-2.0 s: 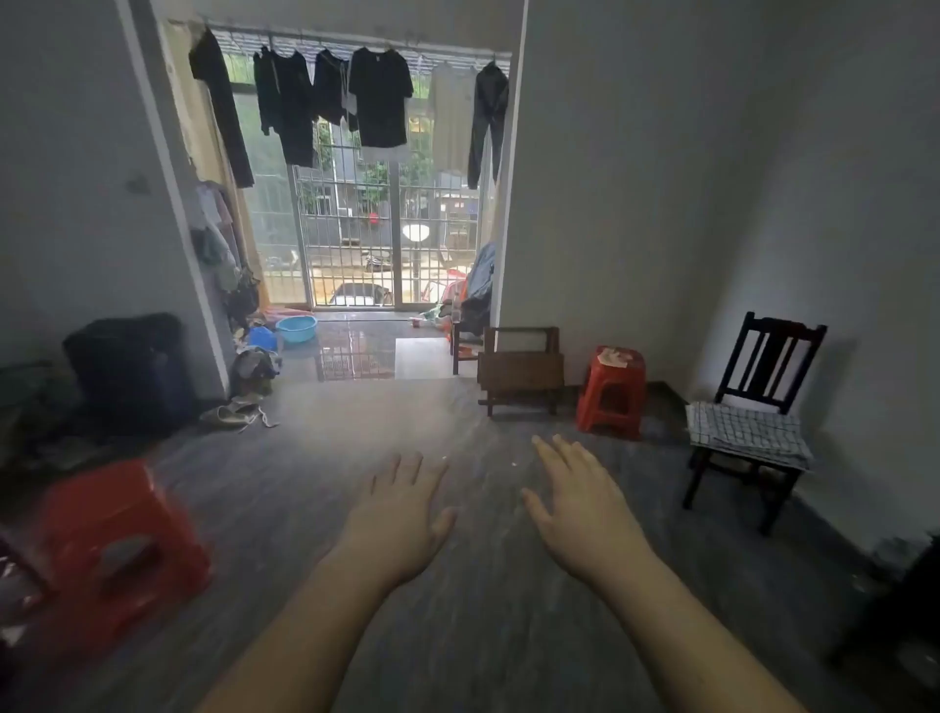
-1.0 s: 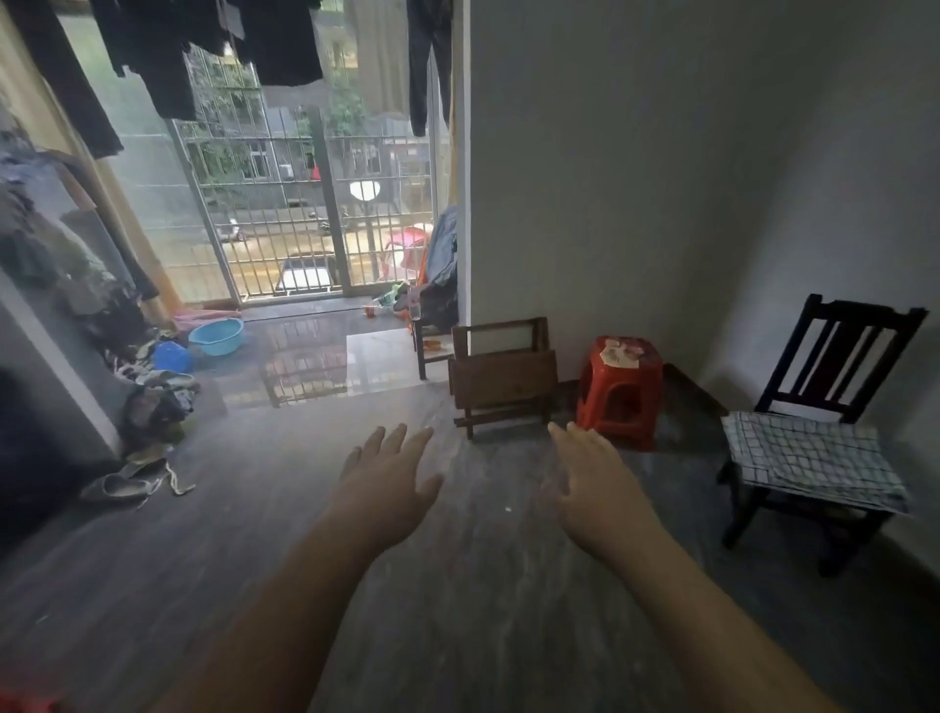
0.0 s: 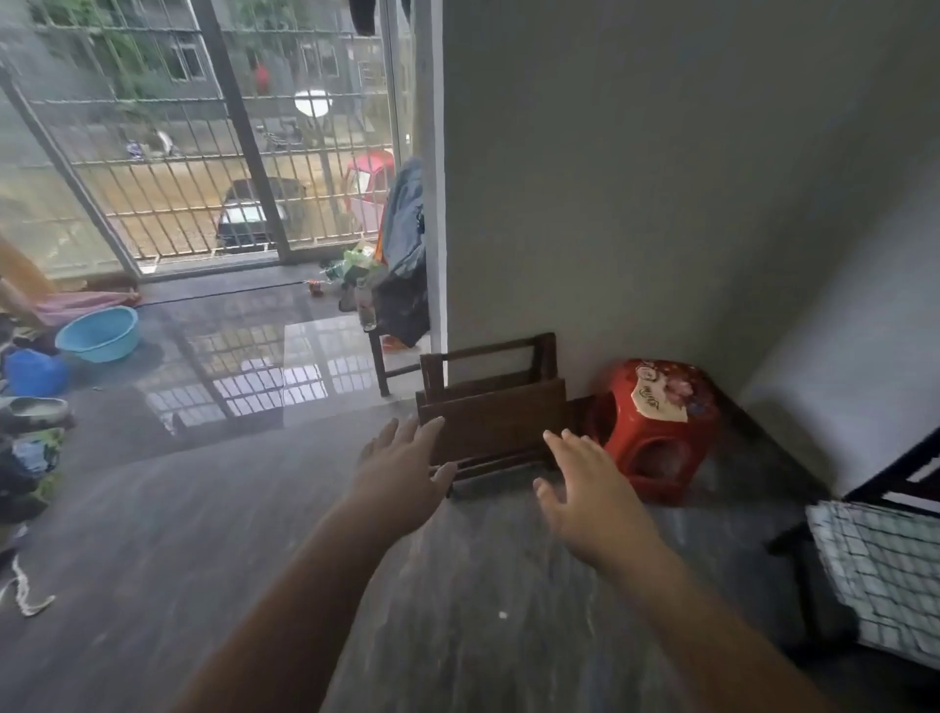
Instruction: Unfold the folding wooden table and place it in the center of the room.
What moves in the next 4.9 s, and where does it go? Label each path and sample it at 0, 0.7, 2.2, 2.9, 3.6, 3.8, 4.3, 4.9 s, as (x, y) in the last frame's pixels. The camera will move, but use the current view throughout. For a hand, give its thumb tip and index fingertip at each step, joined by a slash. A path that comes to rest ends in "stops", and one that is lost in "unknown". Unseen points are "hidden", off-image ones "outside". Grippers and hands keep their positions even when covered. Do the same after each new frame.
folding wooden table: (492, 413) (492, 413) (496, 400) (509, 417) (505, 419) (486, 429) (420, 584) outside
left hand: (451, 458)/(437, 409) (499, 327)/(488, 310) (482, 361)/(480, 343) (497, 381)/(491, 382) (487, 389)/(482, 391) (473, 403)/(466, 407) (411, 615)/(408, 623) outside
right hand: (538, 474)/(549, 424) (548, 323)/(550, 307) (515, 352)/(509, 345) (524, 376)/(522, 373) (522, 374)/(521, 376) (505, 381)/(503, 382) (424, 532)/(426, 532) outside

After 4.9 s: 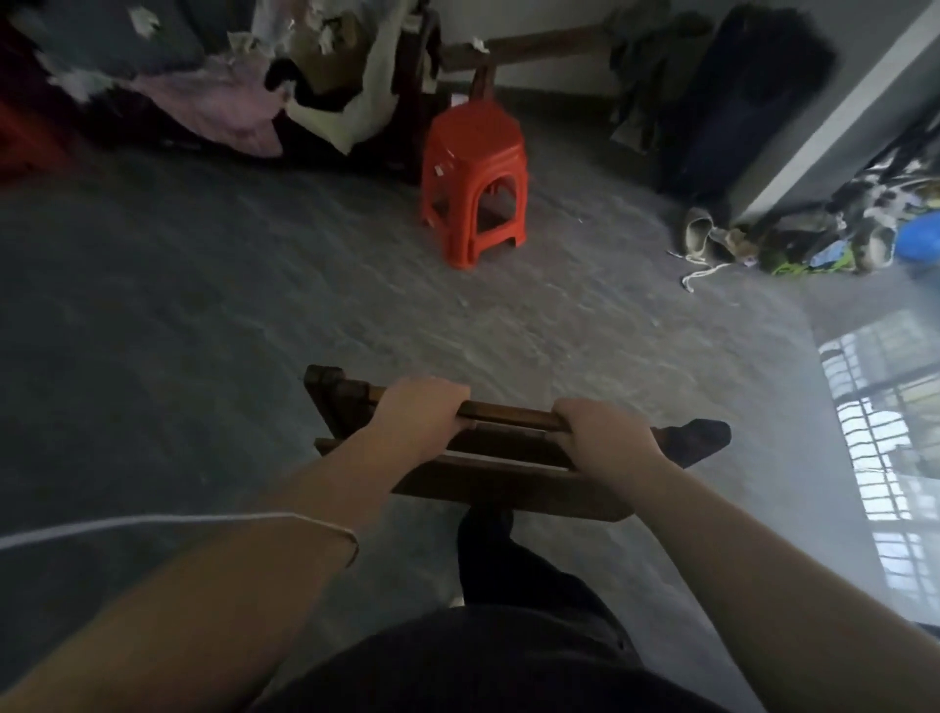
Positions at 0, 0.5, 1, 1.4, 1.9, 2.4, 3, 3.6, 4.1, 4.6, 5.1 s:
folding wooden table: (507, 453) (493, 363) (501, 321) (479, 337) (449, 396) (451, 407) (448, 409) (458, 407) (458, 407) (458, 407) (447, 417)
left hand: (475, 415)/(462, 417) (471, 302)/(467, 299) (476, 235)/(477, 234) (470, 225)/(490, 232) (464, 341)/(454, 358) (457, 377)/(450, 379) (456, 373)/(452, 381) (411, 347)/(423, 351) (331, 332)/(358, 335) (319, 362)/(347, 357) (353, 393)/(381, 380)
right hand: (549, 428)/(552, 435) (526, 319)/(532, 324) (500, 265)/(507, 274) (470, 273)/(471, 289) (420, 342)/(415, 351) (427, 369)/(428, 368) (421, 370)/(418, 366) (389, 383)/(400, 388) (312, 386)/(335, 394) (305, 392)/(331, 402) (349, 397)/(372, 406)

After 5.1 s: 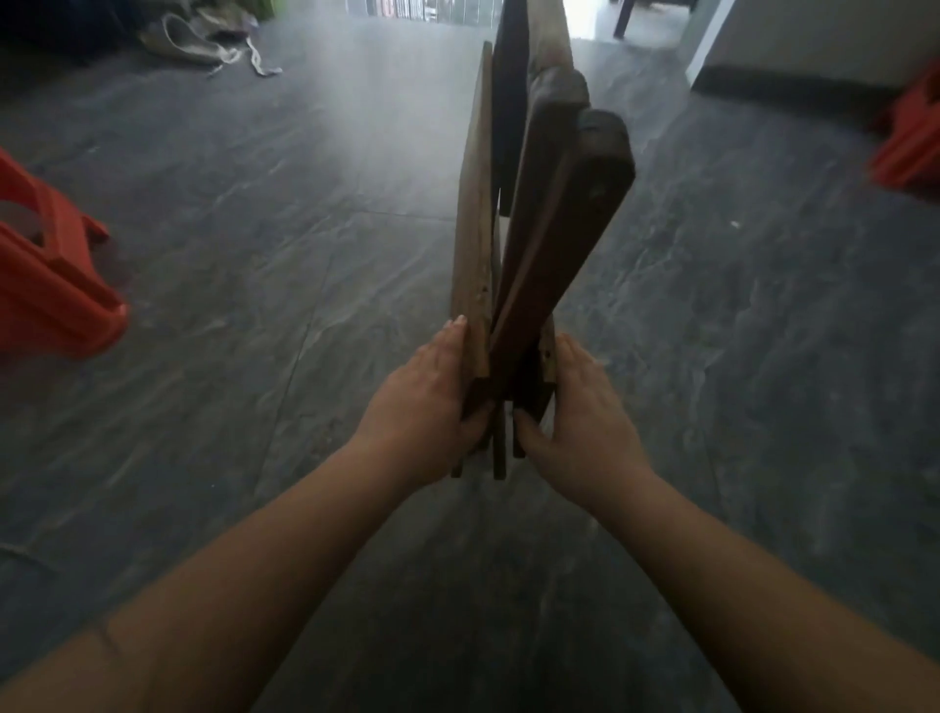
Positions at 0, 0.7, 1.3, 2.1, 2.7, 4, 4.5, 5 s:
folding wooden table: (517, 243) (517, 243) (507, 225) (506, 138) (541, 55) (606, 84) (581, 156) (584, 216)
left hand: (496, 398)/(464, 315) (476, 398)/(454, 297) (386, 387)/(375, 265) (267, 232)/(330, 104) (205, 70)/outside (439, 178)/(516, 56) (437, 310)/(502, 190) (511, 383)/(552, 283)
right hand: (511, 405)/(542, 327) (560, 392)/(582, 301) (648, 388)/(660, 276) (745, 283)/(709, 139) (921, 149)/outside (895, 230)/(821, 77) (751, 369)/(720, 206) (633, 410)/(657, 281)

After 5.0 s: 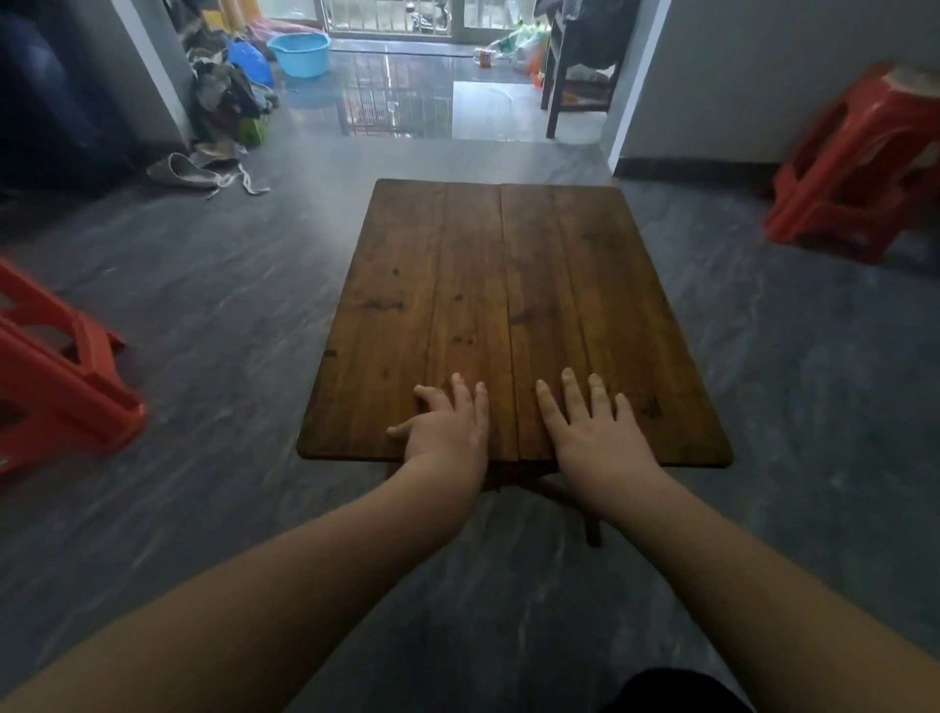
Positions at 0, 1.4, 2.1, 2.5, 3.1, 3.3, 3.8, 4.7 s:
folding wooden table: (508, 316) (503, 282) stops
left hand: (456, 448)/(477, 377) (492, 409)/(476, 364) (511, 324)/(503, 335) (717, 33)/(656, 57) outside outside outside outside
right hand: (540, 458)/(544, 371) (577, 391)/(567, 350) (649, 309)/(617, 314) (873, 43)/(802, 67) outside outside outside outside

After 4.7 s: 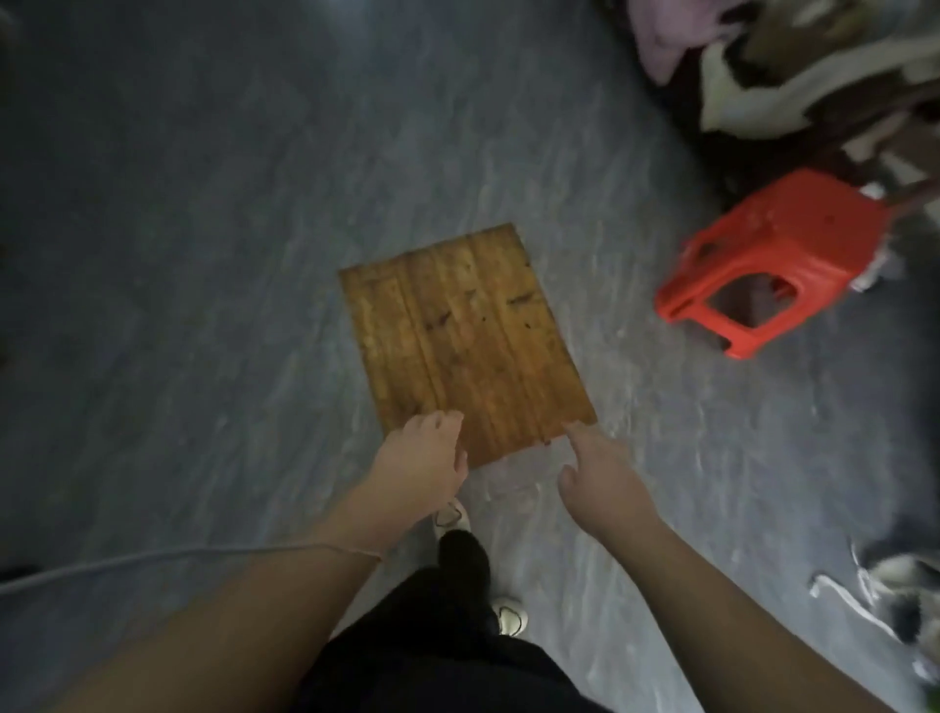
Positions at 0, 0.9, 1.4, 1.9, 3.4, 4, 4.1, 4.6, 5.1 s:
folding wooden table: (463, 345) (463, 345) (462, 344) (455, 322) (425, 231) (426, 217) (426, 217) (436, 223) (436, 223)
left hand: (464, 443)/(458, 406) (471, 454)/(454, 420) (475, 461)/(463, 421) (466, 437)/(455, 397) (441, 337)/(429, 302) (444, 321)/(432, 287) (444, 322)/(432, 287) (444, 319)/(433, 292) (421, 230)/(398, 216)
right hand: (572, 469)/(564, 421) (511, 443)/(497, 406) (525, 447)/(505, 408) (526, 426)/(501, 386) (493, 326)/(472, 292) (495, 307)/(473, 277) (495, 306)/(473, 276) (490, 300)/(477, 278) (492, 213)/(485, 192)

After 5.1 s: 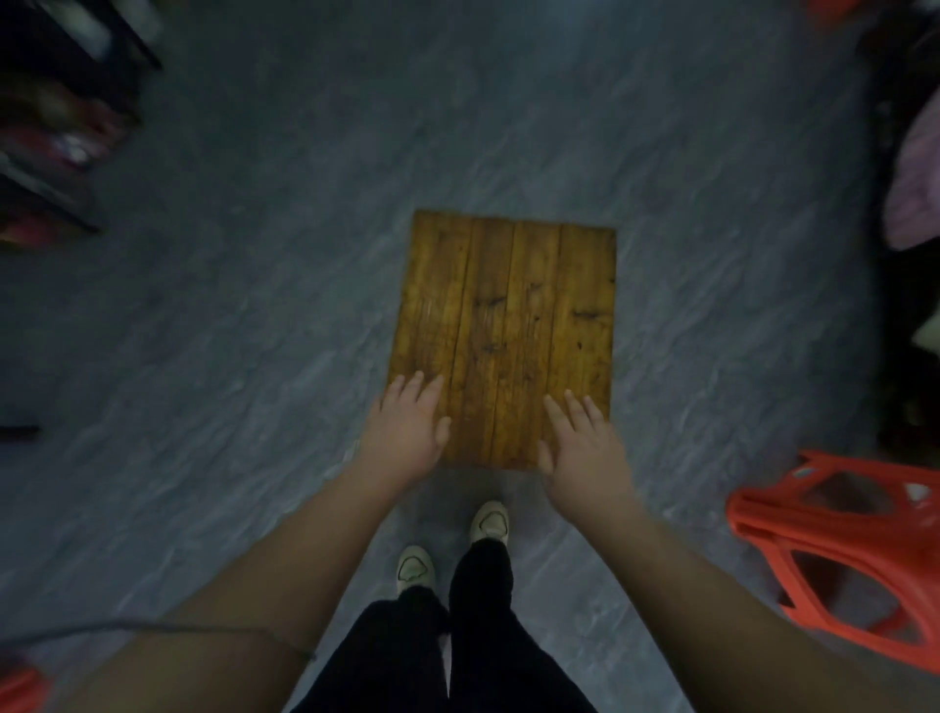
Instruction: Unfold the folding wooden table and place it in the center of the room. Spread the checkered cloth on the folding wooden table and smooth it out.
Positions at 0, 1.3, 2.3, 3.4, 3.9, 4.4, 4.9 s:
left hand: (445, 414)/(434, 374) outside outside outside outside outside outside
right hand: (540, 441)/(552, 398) (155, 419)/(155, 304) outside outside outside outside outside

